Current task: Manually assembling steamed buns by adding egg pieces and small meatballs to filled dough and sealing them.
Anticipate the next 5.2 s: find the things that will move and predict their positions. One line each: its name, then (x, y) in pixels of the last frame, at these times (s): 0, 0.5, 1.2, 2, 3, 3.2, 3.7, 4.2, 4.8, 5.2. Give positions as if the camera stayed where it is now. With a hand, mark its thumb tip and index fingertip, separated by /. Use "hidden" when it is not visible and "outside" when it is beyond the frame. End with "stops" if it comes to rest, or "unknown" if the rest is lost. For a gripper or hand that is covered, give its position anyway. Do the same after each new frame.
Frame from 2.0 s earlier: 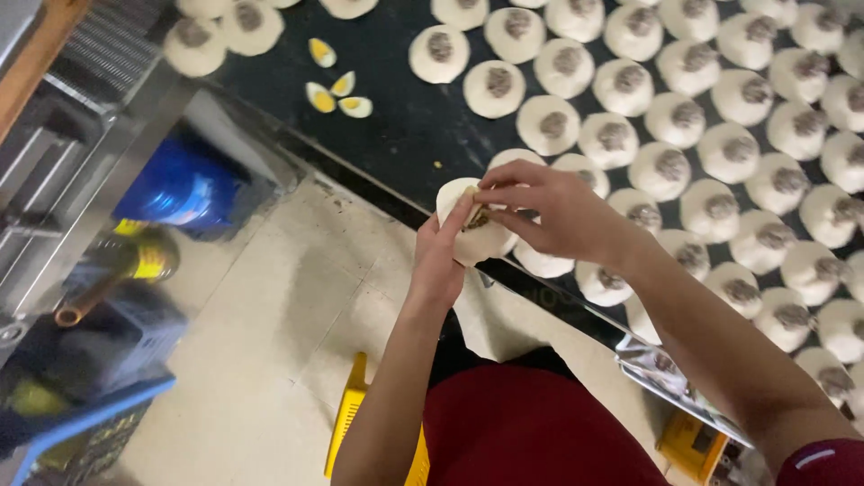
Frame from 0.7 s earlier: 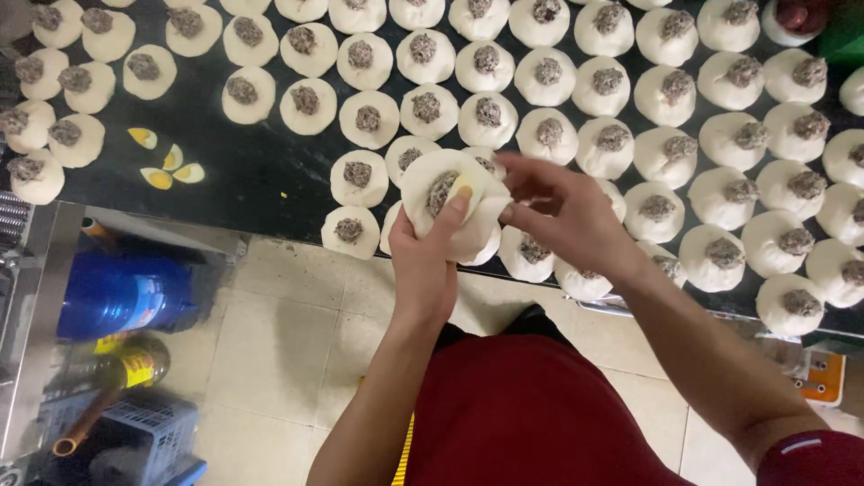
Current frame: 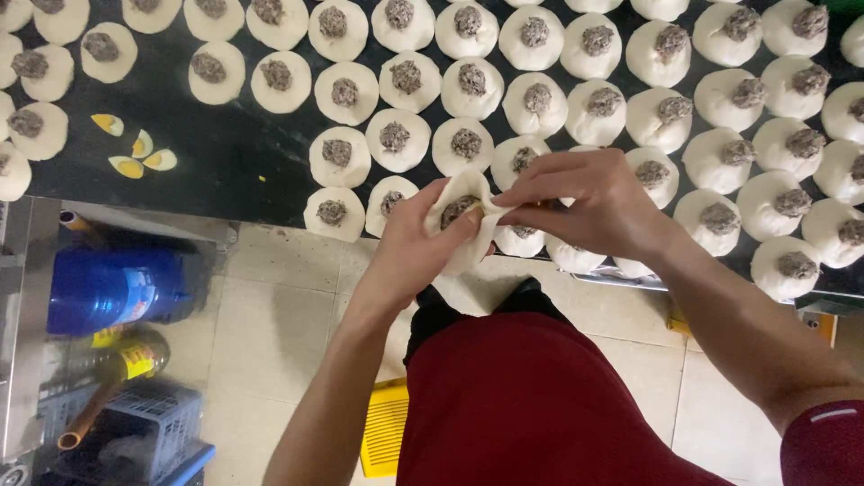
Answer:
white dough bun with meat filling: (463, 219) (465, 216) (481, 212) (490, 213) (488, 216) (527, 222) (708, 254) outside outside outside
left hand: (479, 214)/(480, 191) (474, 217)/(480, 188) (471, 210)/(491, 189) (448, 188)/(489, 164) (425, 175)/(496, 182) (489, 182)/(542, 180) (674, 197)/(720, 209) outside outside outside
right hand: (509, 214)/(503, 200) (498, 221)/(494, 211) (516, 222)/(504, 205) (517, 213)/(512, 196) (514, 269)/(511, 170) (528, 261)/(537, 187) (737, 273)/(743, 256) outside outside outside

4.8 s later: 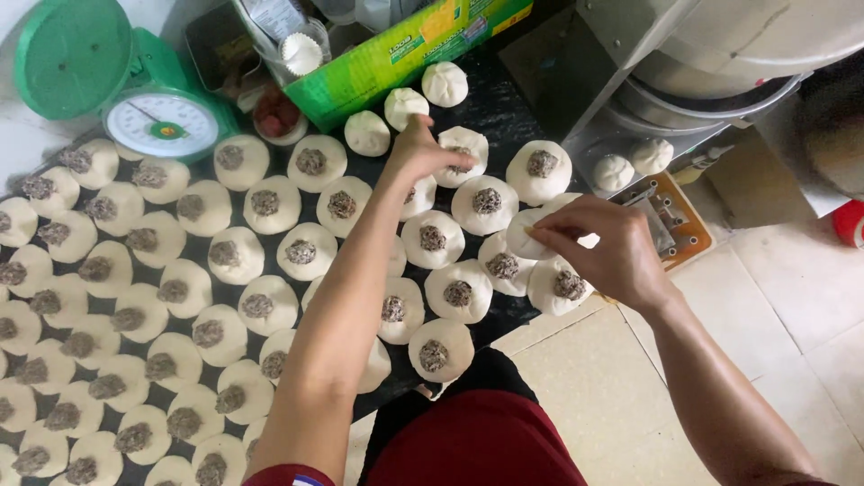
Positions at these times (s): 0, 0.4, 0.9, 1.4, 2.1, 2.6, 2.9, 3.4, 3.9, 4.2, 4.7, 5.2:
white dough bun with meat filling: (535, 232) (518, 179) (480, 69) (479, 74) hidden hidden hidden hidden hidden hidden hidden hidden
white dough bun with meat filling: (460, 155) (461, 167) (346, 180) (295, 293) outside outside outside outside outside outside outside outside
left hand: (472, 160)/(429, 120) (468, 173)/(454, 150) (302, 180)/(337, 148) (253, 293)/(287, 260) outside outside outside outside outside outside outside outside
right hand: (541, 237)/(543, 225) (529, 175)/(528, 167) (487, 45)/(494, 40) (475, 50)/(490, 40) (111, 364)/(115, 346) outside outside outside outside outside outside outside

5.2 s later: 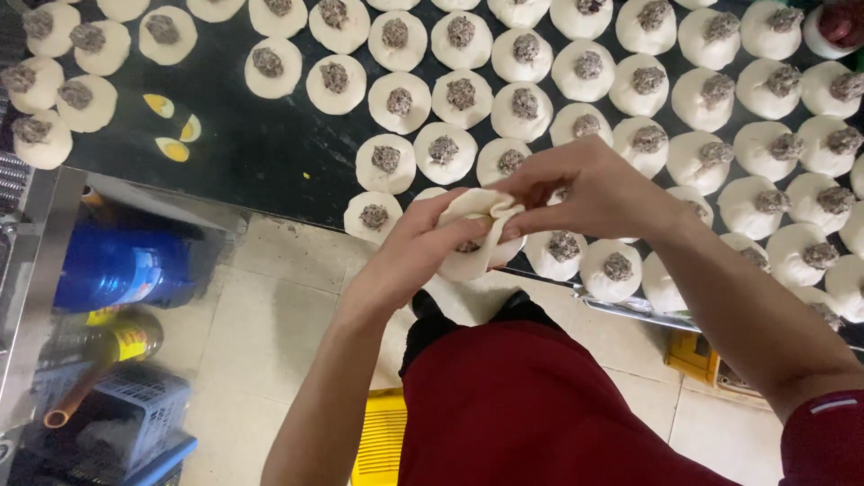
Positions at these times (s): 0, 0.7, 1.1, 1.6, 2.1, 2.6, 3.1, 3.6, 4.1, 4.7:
white dough bun with meat filling: (478, 231) (469, 210) (481, 232) (475, 234) (480, 237) (576, 241) outside outside outside outside
left hand: (479, 221)/(494, 202) (466, 203)/(468, 181) (459, 213)/(486, 189) (464, 223)/(490, 184) (439, 197)/(502, 205) (598, 233)/(595, 210) (857, 200)/(844, 202) outside outside outside
right hand: (512, 232)/(510, 202) (502, 218)/(500, 199) (501, 231)/(496, 210) (497, 238)/(492, 221) (504, 264)/(487, 240) (588, 272)/(592, 252) outside outside outside outside

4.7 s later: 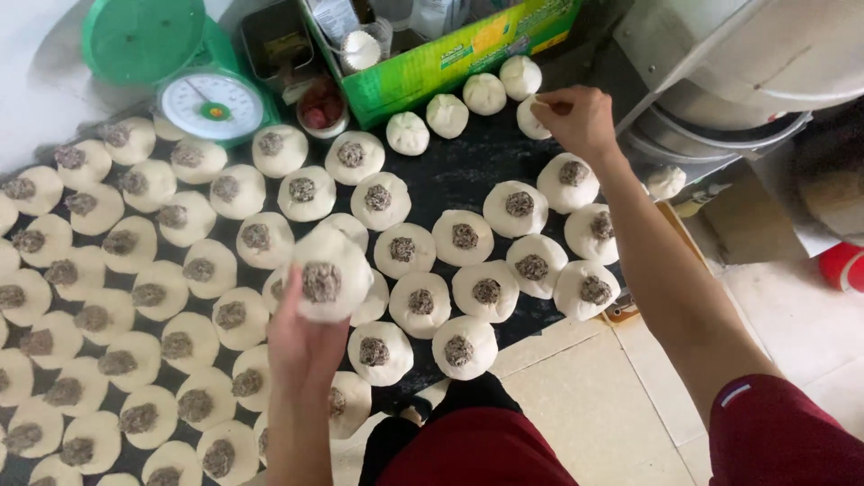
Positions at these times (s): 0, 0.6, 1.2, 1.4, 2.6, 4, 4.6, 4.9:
white dough bun with meat filling: (536, 117) (566, 111) stops
white dough bun with meat filling: (329, 274) (227, 407) outside outside outside outside outside outside
left hand: (283, 271)/(314, 242) (176, 430)/(195, 403) outside outside outside outside outside outside
right hand: (538, 106)/(543, 97) (432, 136)/(431, 118) outside outside outside outside outside outside

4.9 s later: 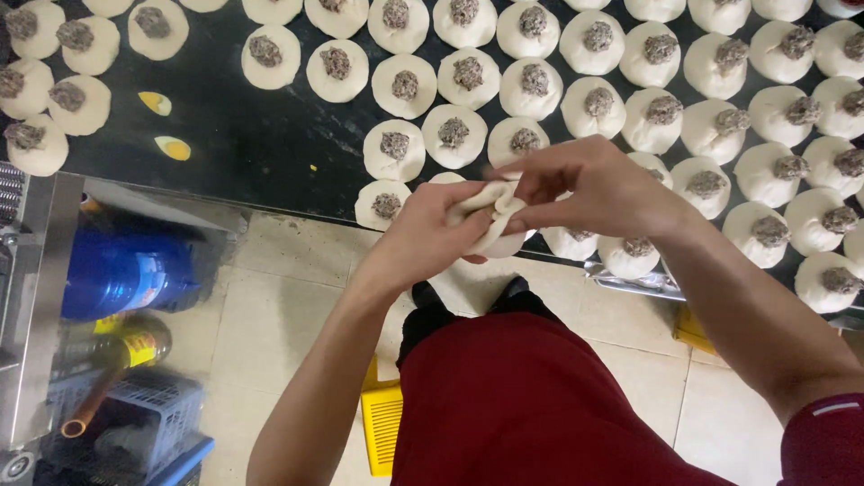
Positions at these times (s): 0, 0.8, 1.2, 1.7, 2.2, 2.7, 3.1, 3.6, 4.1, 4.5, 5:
white dough bun with meat filling: (491, 219) (494, 212) (490, 233) (492, 227) (602, 213) outside outside outside outside outside hidden
white dough bun with meat filling: hidden hidden hidden hidden hidden outside outside outside outside (786, 211) (541, 214)
left hand: (491, 210)/(509, 194) (470, 200)/(498, 158) (481, 219)/(508, 184) (454, 182)/(519, 200) (628, 211)/(628, 181) outside outside outside outside (797, 191)/(803, 178) (529, 209)/(534, 186)
right hand: (515, 221)/(510, 197) (522, 212)/(514, 195) (513, 231)/(507, 218) (516, 256)/(502, 211) (640, 249)/(641, 219) outside outside outside outside outside (662, 90)/(657, 63)

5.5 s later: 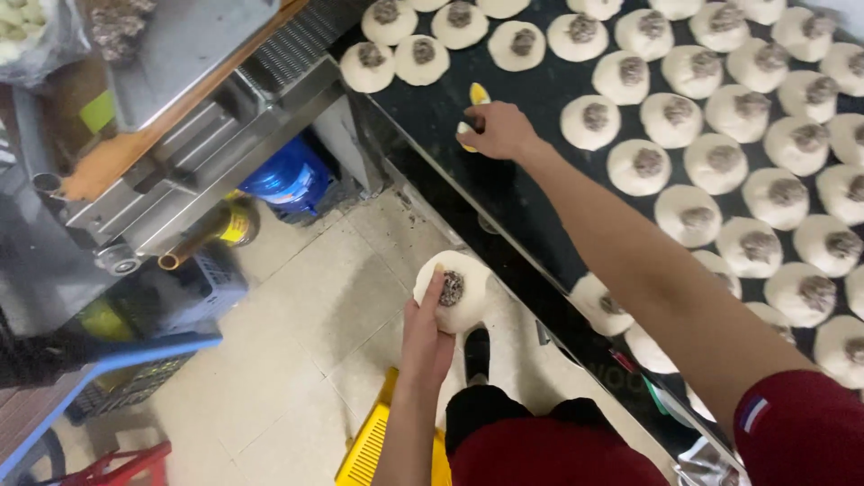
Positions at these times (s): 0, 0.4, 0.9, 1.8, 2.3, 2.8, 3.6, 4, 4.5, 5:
white dough bun with meat filling: (454, 290) (473, 243) (583, 232) (659, 243) (658, 280) (658, 302) (675, 296) (684, 295) (653, 310) (688, 310)
boiled egg wedge: (467, 135) (474, 155) (633, 212) (797, 238) (832, 264) hidden hidden hidden hidden hidden
left hand: (437, 275)/(448, 264) (439, 225)/(463, 218) (569, 216)/(585, 209) (667, 247)/(660, 224) (693, 273)/(693, 249) (690, 291)/(693, 277) (688, 279)/(694, 275) (682, 258)/(710, 263) (669, 302)/(694, 282) (690, 254)/(731, 300)
right hand: (462, 136)/(468, 120) (479, 171)/(480, 151) (606, 239)/(599, 214) (716, 277)/(726, 235) (712, 294)/(720, 257) (706, 312)/(707, 283) (715, 313)/(715, 302) (730, 312)/(733, 295) (707, 328)/(701, 303) (731, 361)/(765, 299)

